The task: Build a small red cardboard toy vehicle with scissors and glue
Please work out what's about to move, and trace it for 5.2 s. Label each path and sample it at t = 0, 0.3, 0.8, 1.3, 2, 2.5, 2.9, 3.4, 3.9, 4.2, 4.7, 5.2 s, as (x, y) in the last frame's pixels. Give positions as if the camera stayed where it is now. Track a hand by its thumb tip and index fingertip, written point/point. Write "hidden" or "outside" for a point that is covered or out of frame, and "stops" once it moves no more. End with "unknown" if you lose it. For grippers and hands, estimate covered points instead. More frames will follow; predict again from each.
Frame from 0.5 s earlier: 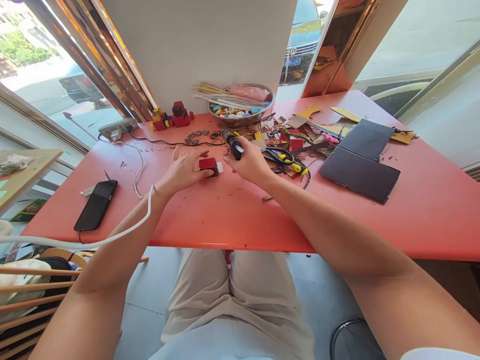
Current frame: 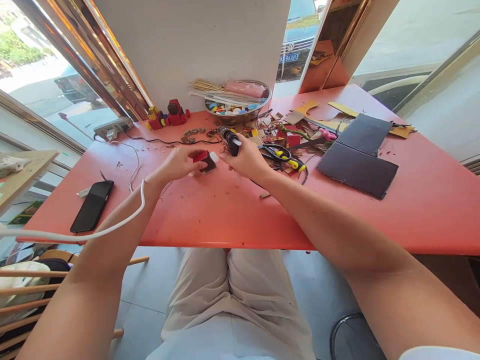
red cardboard toy body with white wheels: (205, 162) (201, 149) (209, 158) (208, 164) stops
left hand: (208, 165)/(206, 160) (204, 142)/(200, 148) (211, 163)/(209, 153) (208, 172)/(205, 152) (204, 159)/(204, 159) stops
right hand: (217, 156)/(227, 147) (206, 161)/(222, 152) (210, 157)/(226, 150) (210, 154)/(223, 156) (219, 150)/(237, 157) (216, 150)/(236, 156) (217, 152)/(237, 157) (219, 152)/(237, 158) (222, 153)/(238, 160) (222, 154)/(240, 161) (224, 153)/(242, 164) (225, 153)/(243, 167)

